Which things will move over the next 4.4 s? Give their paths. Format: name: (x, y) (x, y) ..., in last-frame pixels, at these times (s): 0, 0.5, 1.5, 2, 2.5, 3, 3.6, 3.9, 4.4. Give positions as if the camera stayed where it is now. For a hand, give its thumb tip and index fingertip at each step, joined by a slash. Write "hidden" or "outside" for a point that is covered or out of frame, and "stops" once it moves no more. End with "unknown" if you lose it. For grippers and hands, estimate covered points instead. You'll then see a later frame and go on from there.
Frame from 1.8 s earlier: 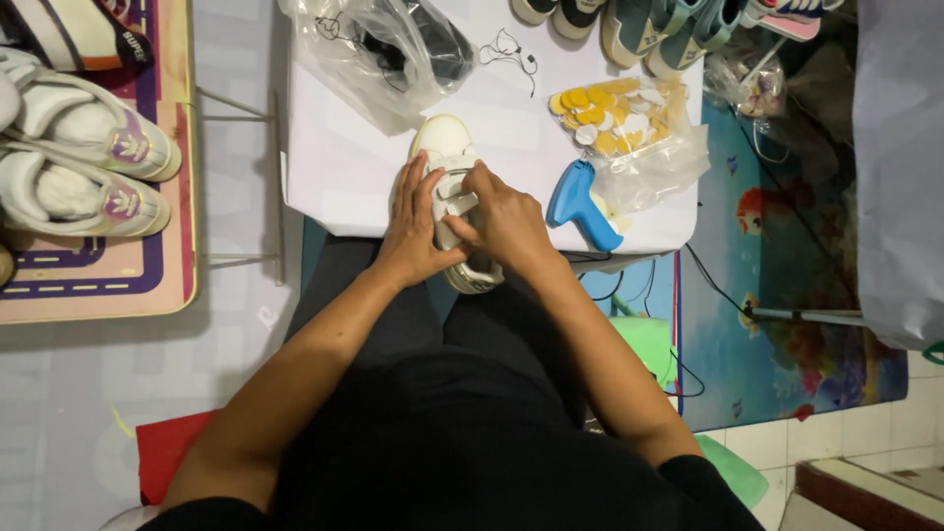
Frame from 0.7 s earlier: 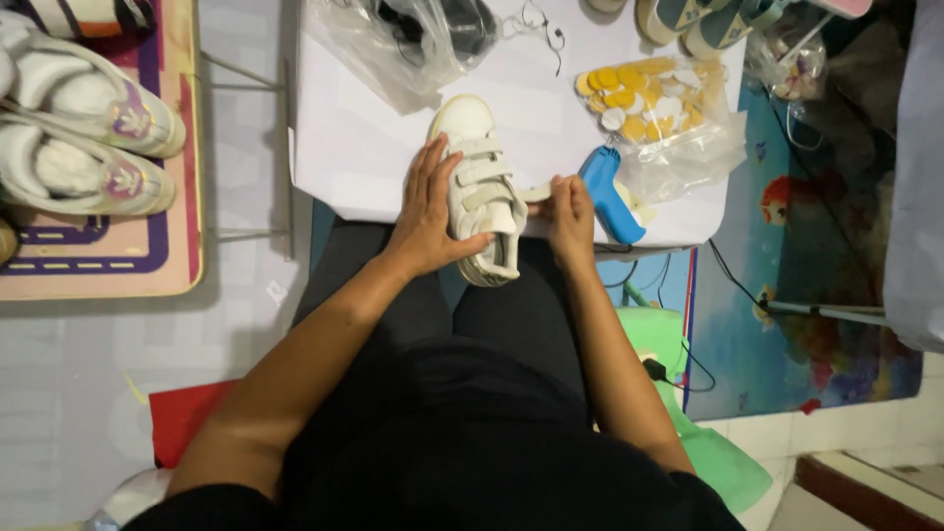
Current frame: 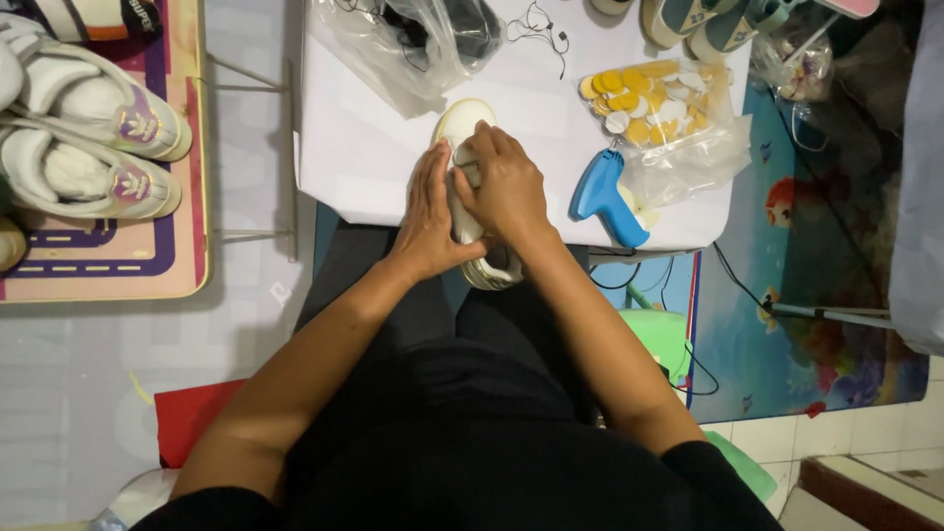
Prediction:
white velcro-strap sneaker: (472, 195) (473, 194) (473, 196) (475, 194) (479, 196) (493, 198) (492, 204) stops
left hand: (489, 242)/(450, 147) (487, 242)/(460, 152) (491, 241)/(457, 152) (490, 244)/(460, 151) (496, 245)/(471, 154) (503, 247)/(485, 163) (504, 258)/(501, 172) (497, 261)/(502, 175) (494, 254)/(490, 169)
right hand: (459, 174)/(472, 146) (459, 165)/(474, 149) (459, 162)/(474, 151) (467, 149)/(481, 149) (507, 140)/(512, 147) (566, 141)/(555, 140) (540, 170)/(527, 159) (496, 193)/(531, 179) (488, 194)/(510, 192)

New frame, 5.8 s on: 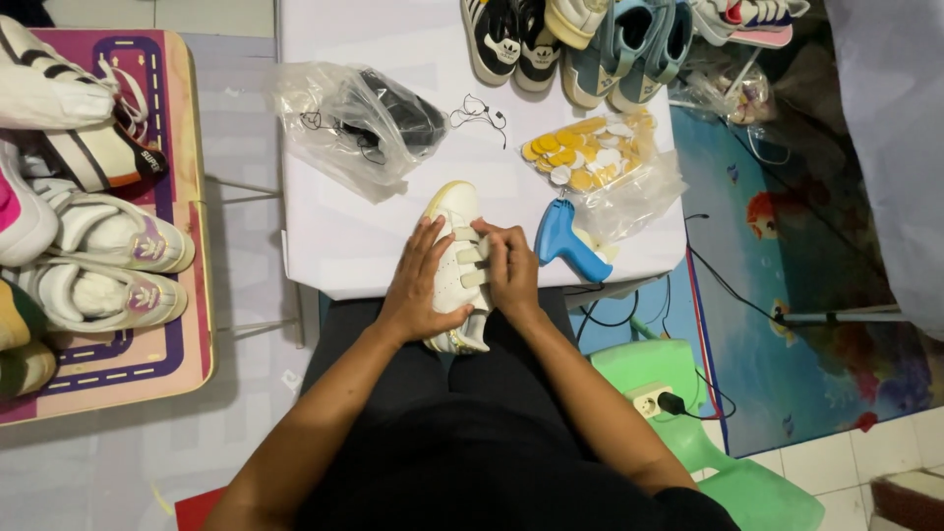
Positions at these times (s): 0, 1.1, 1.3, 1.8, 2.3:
right hand: (494, 233)/(488, 245) (479, 261)/(487, 220) (474, 261)/(474, 226) (477, 262)/(492, 244) (489, 246)/(484, 241)

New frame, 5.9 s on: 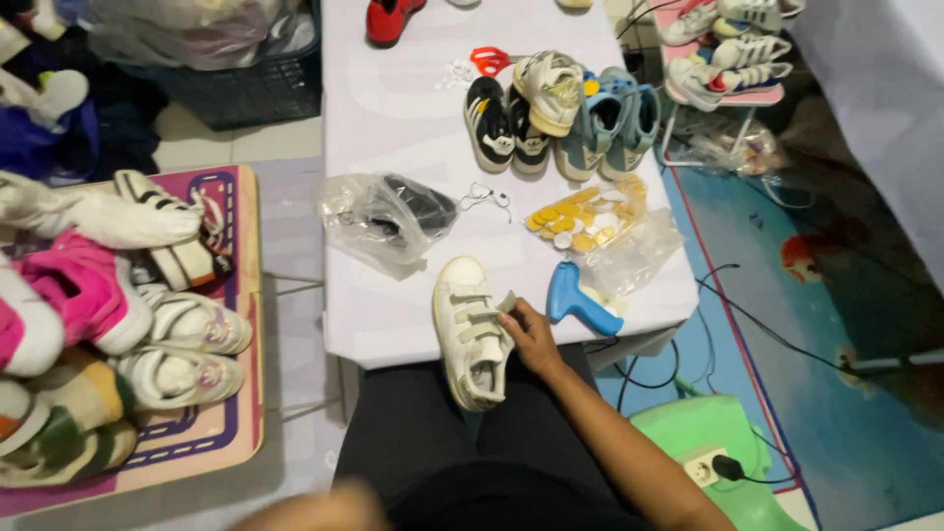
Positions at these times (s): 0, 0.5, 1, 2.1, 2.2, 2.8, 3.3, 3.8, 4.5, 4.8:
right hand: (500, 319)/(496, 313) (493, 322)/(494, 318) (490, 326)/(494, 321) (467, 332)/(464, 320) (464, 326)/(465, 318) (479, 310)/(481, 310) (464, 327)/(457, 304) (467, 315)/(465, 292) (496, 291)/(491, 284) (485, 294)/(490, 282)

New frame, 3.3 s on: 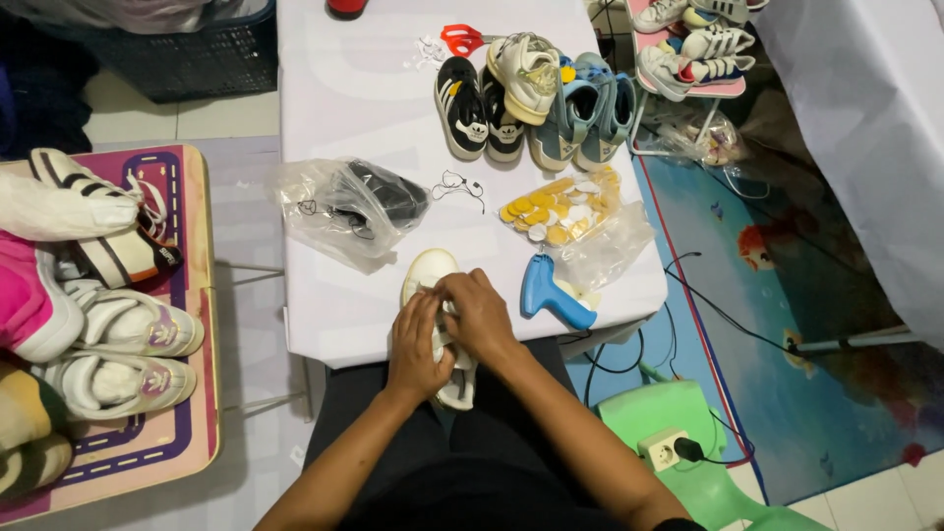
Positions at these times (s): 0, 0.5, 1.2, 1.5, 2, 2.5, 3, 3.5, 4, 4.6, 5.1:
white velcro-strap sneaker: (441, 327) (443, 327) (446, 326) (448, 324) (451, 318) stops
left hand: (445, 346)/(440, 297) (451, 344)/(447, 294) (454, 342)/(452, 297) (455, 341)/(453, 298) (456, 339)/(439, 290) (456, 336)/(455, 298) (457, 335)/(456, 295) (458, 334)/(442, 291) (457, 331)/(445, 304) (451, 322)/(454, 310) (448, 318)/(455, 314)
right hand: (446, 316)/(439, 292) (449, 304)/(448, 280) (480, 279)/(476, 272) (469, 283)/(474, 270) (470, 292)/(476, 271) (477, 288)/(474, 270) (478, 290)/(457, 278) (473, 291)/(450, 287) (477, 294)/(485, 268) (494, 298)/(493, 288) (479, 302)/(467, 291)

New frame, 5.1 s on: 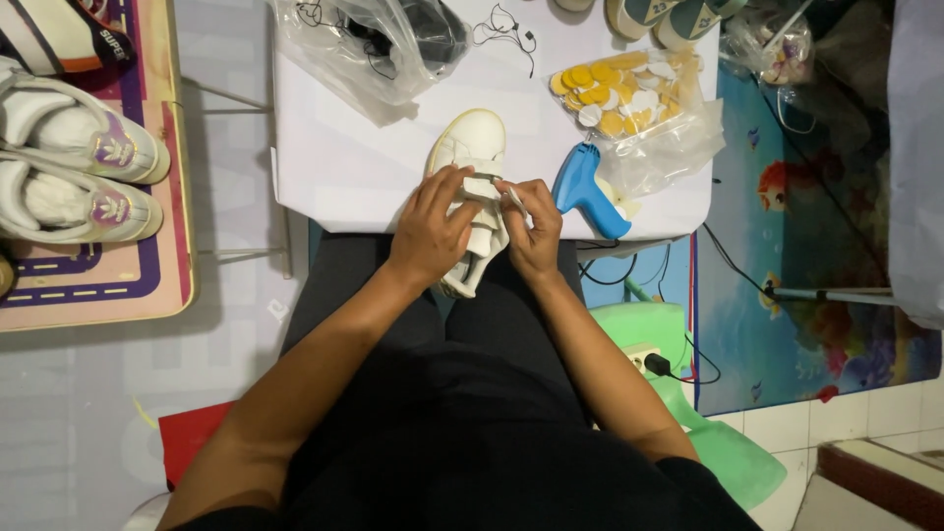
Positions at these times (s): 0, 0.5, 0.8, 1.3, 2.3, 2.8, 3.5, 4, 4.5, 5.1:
white velcro-strap sneaker: (470, 201) (471, 202) (470, 200) (470, 200) (466, 197) (467, 201) (482, 200) (483, 158) (485, 157) (494, 158)
left hand: (464, 208)/(474, 206) (463, 208)/(474, 189) (463, 207)/(471, 184) (461, 204)/(479, 178) (466, 202)/(473, 190) (471, 208)/(481, 193) (486, 213)/(495, 187) (494, 167)/(496, 144) (495, 166)/(498, 143) (497, 199)/(495, 141)
right hand: (506, 198)/(496, 182) (504, 195)/(495, 179) (510, 199)/(521, 168) (495, 212)/(494, 201) (490, 210)/(490, 202) (494, 215)/(500, 205) (525, 208)/(537, 191) (665, 182)/(663, 178) (624, 157)/(623, 170) (616, 169)/(623, 176)

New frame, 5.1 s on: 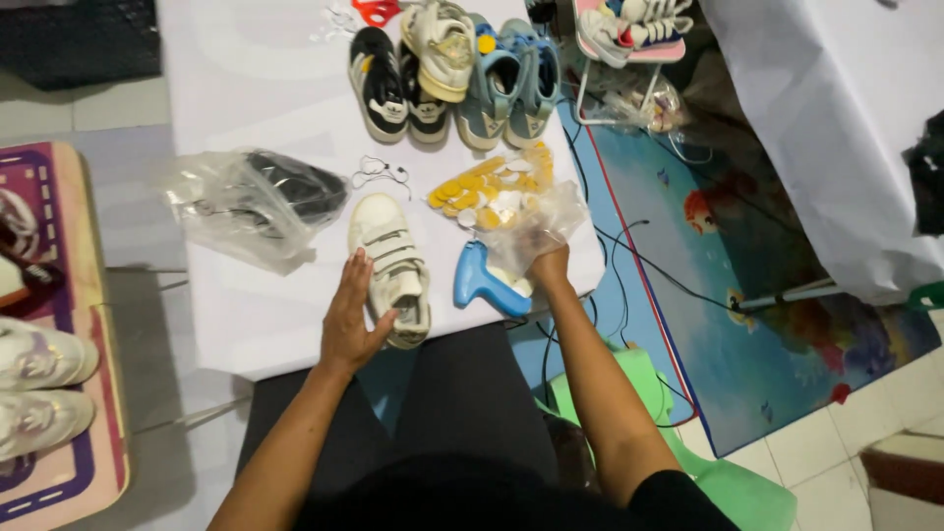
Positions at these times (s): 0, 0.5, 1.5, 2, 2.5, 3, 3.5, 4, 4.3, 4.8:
round yellow tag: hidden hidden (583, 260) (518, 264) (424, 290) (431, 291) (461, 305) (451, 310) (394, 306) (360, 334)
thin tag string with white fastener: (370, 171) (370, 171) (370, 171) (370, 171) (370, 171) (370, 171) (386, 169) (366, 145) (355, 267) (356, 334)
left hand: (395, 306)/(375, 260) (359, 313)/(354, 289) (363, 309)/(364, 302) (364, 307)/(366, 301) (366, 308)/(368, 300) (362, 289)/(368, 283) (384, 159)/(379, 166) (342, 130)/(364, 124) (307, 254)/(336, 238) (338, 333)/(351, 325)
right hand: (518, 237)/(529, 240) (515, 233)/(532, 229) (581, 264)/(585, 260) (517, 269)/(521, 257) (425, 292)/(428, 278) (422, 293)/(417, 293) (456, 308)/(452, 306) (448, 318)/(444, 314) (391, 306)/(391, 308) (355, 336)/(359, 337)

